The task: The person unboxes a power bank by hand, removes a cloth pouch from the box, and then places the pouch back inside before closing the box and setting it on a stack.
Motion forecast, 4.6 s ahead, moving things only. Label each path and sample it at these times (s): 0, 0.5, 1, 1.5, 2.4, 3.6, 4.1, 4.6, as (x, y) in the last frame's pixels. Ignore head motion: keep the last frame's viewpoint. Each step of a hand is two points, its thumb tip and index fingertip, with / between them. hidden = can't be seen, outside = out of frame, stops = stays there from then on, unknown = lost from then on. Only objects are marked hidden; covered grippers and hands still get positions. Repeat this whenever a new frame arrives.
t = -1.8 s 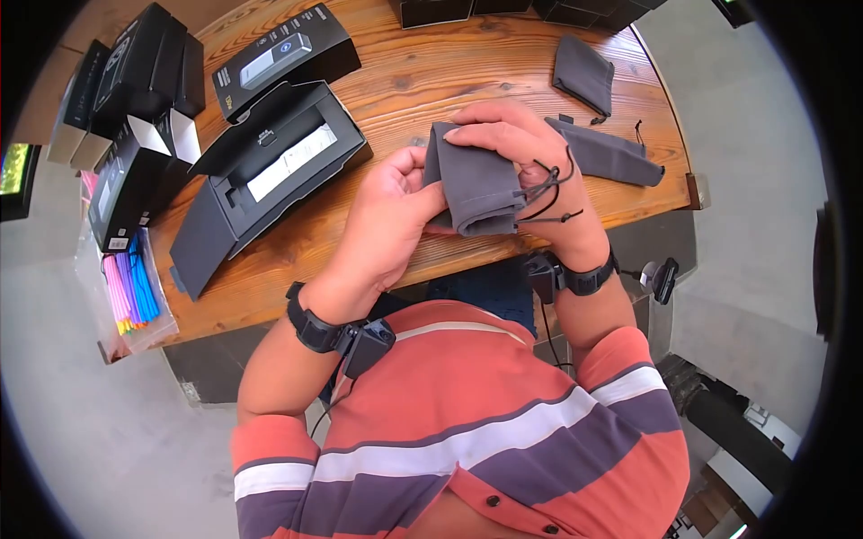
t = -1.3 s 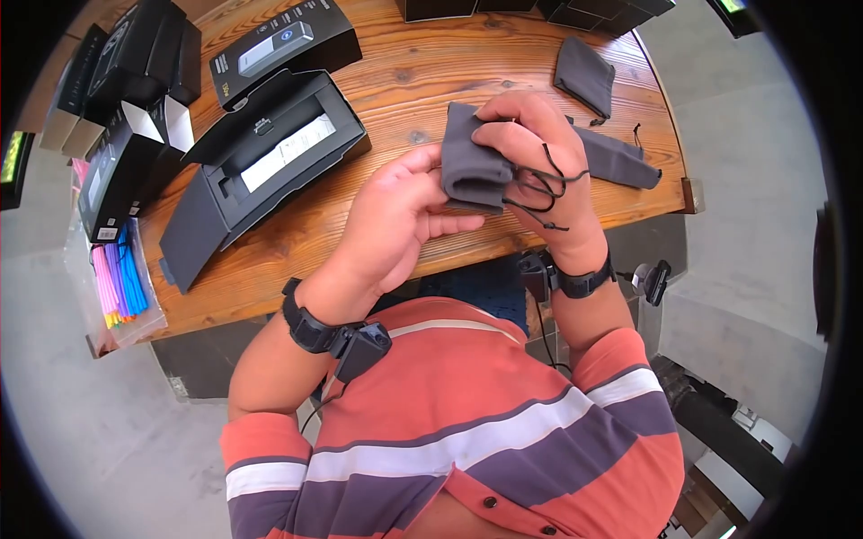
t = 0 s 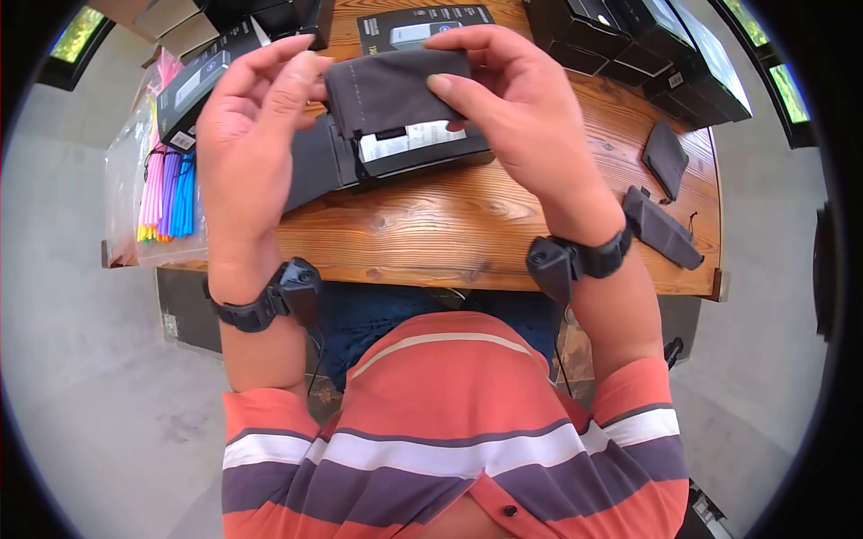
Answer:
gray drawstring cloth pouch: (396, 92) (395, 126) (401, 129) (433, 127) (492, 147) (492, 147) (492, 147) hidden
black box with robot logo: (411, 151) (400, 158) (408, 160) (398, 154) (418, 139) (467, 162) (470, 167) (457, 163)
left hand: (326, 74)/(317, 44) (376, 143)/(369, 132) (383, 156)/(383, 141) (411, 156)/(390, 155) (363, 161)/(352, 137) (444, 209)/(464, 170) (440, 175)/(451, 110) (398, 161)/(392, 121)
right hand: (440, 85)/(431, 56) (433, 115)/(428, 92) (437, 133)/(441, 132) (433, 156)/(457, 155) (526, 111)/(522, 92) (558, 148)/(549, 128) (550, 152)/(545, 127) (525, 181)/(528, 138)

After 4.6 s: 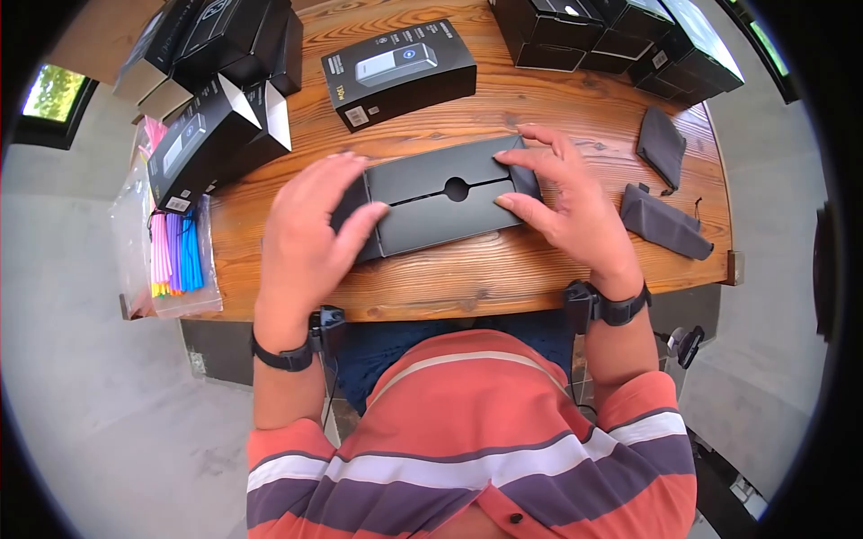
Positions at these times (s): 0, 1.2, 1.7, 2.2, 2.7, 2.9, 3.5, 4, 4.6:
black box with robot logo: (438, 195) (466, 185) (460, 187) (458, 187) (460, 189) (459, 188) (445, 187) (456, 199) outside
left hand: (375, 207)/(362, 168) (443, 214)/(440, 169) (438, 213)/(433, 171) (437, 215)/(433, 171) (436, 217)/(436, 173) (437, 218)/(437, 174) (429, 212)/(378, 144) (433, 224)/(390, 152) (374, 112)/(345, 66)
right hand: (509, 205)/(505, 159) (527, 192)/(535, 144) (545, 194)/(525, 148) (546, 189)/(534, 165) (543, 176)/(536, 163) (536, 180)/(532, 169) (530, 166)/(526, 147) (538, 189)/(519, 149) (623, 5)/(625, 16)

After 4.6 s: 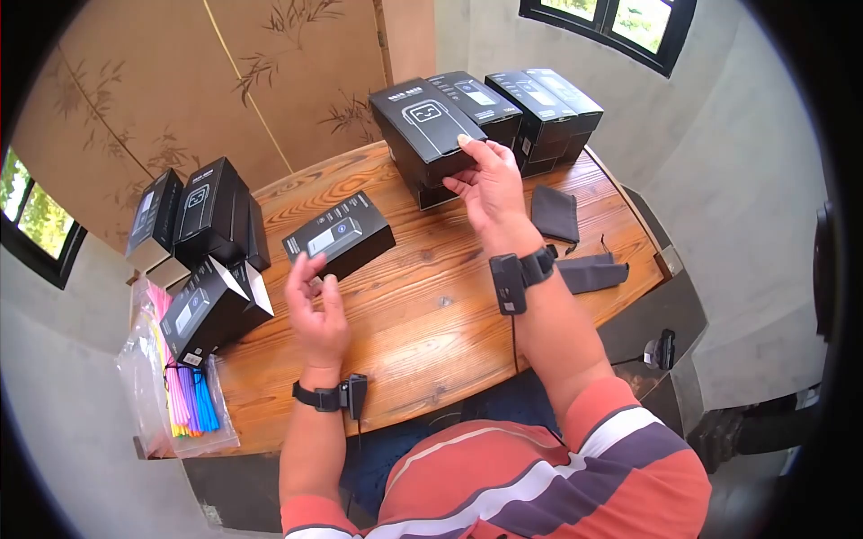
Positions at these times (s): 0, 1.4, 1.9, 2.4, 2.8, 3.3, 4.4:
black power bank box sleeve: (337, 237) (342, 244) (350, 257) (349, 279) (351, 271) (340, 263) (332, 259)
gray drawstring cloth pouch: (589, 274) (589, 274) (589, 274) (589, 274) (589, 274) (589, 274) (508, 266)
left hand: (327, 282)/(302, 253) (303, 270)/(296, 258) (302, 275)/(292, 262) (290, 275)/(287, 265) (302, 273)/(292, 266) (290, 273)/(290, 265) (299, 274)/(294, 265)
right hand: (463, 140)/(474, 140) (393, 227)/(387, 229) (384, 269)/(391, 212) (386, 308)/(359, 244) (390, 301)/(367, 240) (385, 289)/(378, 231) (493, 233)/(497, 219)

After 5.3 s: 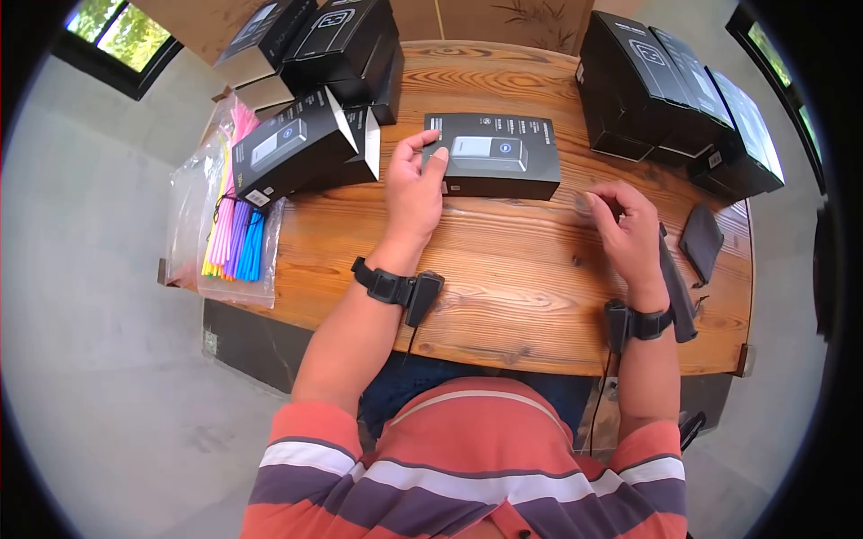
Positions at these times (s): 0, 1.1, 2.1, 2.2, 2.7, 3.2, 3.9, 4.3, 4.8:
black box with robot logo: (337, 44) (354, 32) (516, 160) (517, 171) (550, 278) (502, 206) (508, 249) (495, 259) (496, 243)
black power bank box sleeve: (491, 155) (502, 148) (523, 139) stops
left hand: (445, 152)/(438, 136) (356, 79)/(338, 25) (481, 237)/(506, 201) (490, 252)/(517, 228) (543, 241)/(527, 149) (462, 187)/(455, 167) (536, 304)/(555, 210) (485, 253)/(458, 134) (379, 141)/(449, 166)
right hand: (591, 198)/(592, 197) (544, 213)/(539, 168) (656, 181)/(613, 139) (635, 179)/(607, 145) (615, 220)/(590, 161) (595, 223)/(570, 166) (566, 209)/(548, 217) (558, 225)/(546, 209) (550, 243)/(546, 212)

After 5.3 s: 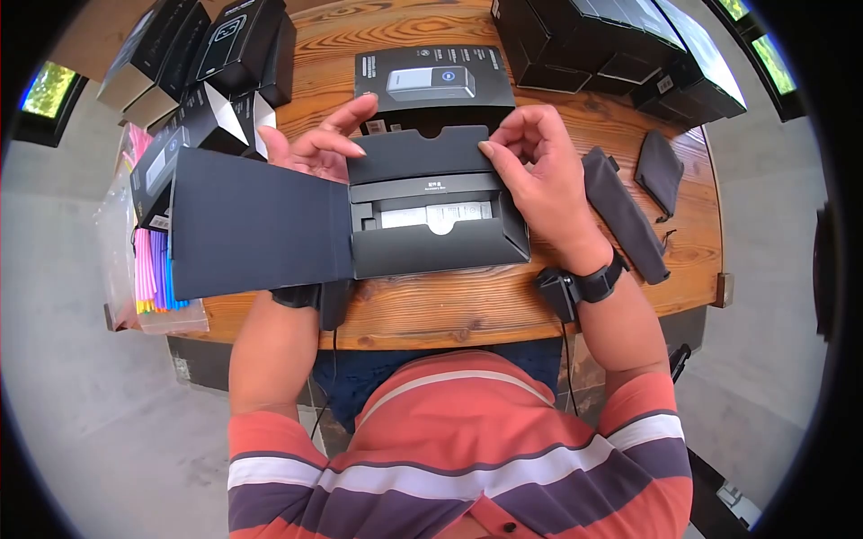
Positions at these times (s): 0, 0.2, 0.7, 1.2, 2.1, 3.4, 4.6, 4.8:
black box with robot logo: (431, 216) (435, 207) (445, 210) (424, 197) (438, 207) stops
gray drawstring cloth pouch: (624, 216) (624, 216) (624, 216) (624, 216) (620, 215) (600, 220) (603, 224) (604, 227)
left hand: (258, 131)/(351, 149) (295, 127)/(365, 181) (295, 120)/(371, 175) (285, 131)/(336, 186) (309, 115)/(343, 184) stops
right hand: (487, 149)/(493, 128) (484, 182)/(490, 169) (482, 263)/(458, 157) (491, 250)/(502, 219) (654, 252)/(669, 235) (624, 284)/(611, 255) (606, 221)/(629, 193) (607, 220)/(628, 205)

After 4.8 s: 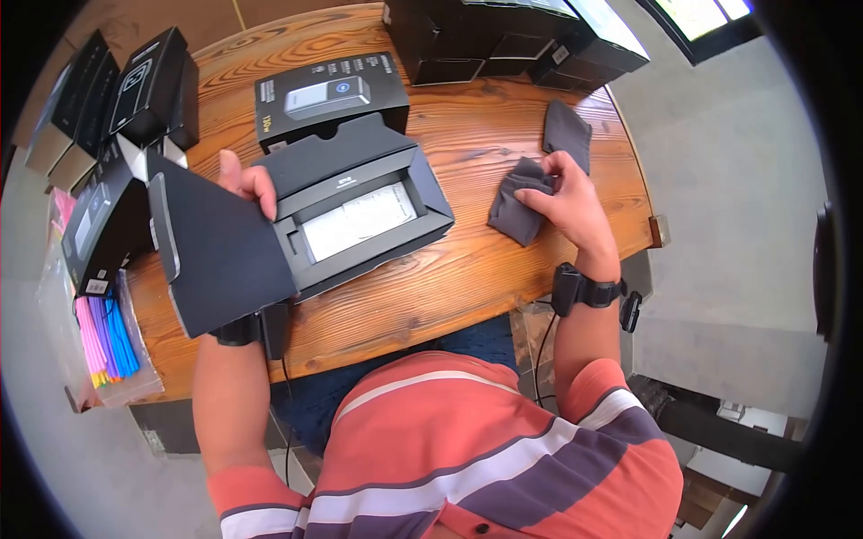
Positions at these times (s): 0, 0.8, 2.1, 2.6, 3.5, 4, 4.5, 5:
black box with robot logo: (351, 218) (337, 226) (337, 240) (335, 238) (344, 228) (359, 200) (372, 214) (367, 213)
gray drawstring cloth pouch: (520, 201) (332, 220) (334, 227) (332, 229) (349, 210) hidden hidden hidden
left hand: (218, 153)/(262, 211) (235, 158)/(280, 157) (230, 148)/(261, 182) (233, 149)/(250, 196) (189, 164)/(259, 173) (284, 177)/(296, 171) (308, 183)/(307, 173) (305, 184)/(310, 175)
right hand: (522, 192)/(540, 175) (364, 202)/(379, 174) (377, 223)/(382, 213) (365, 227)/(384, 207) (434, 234)/(427, 180) (421, 217)/(420, 144) (455, 202)/(442, 178) (442, 192)/(442, 165)

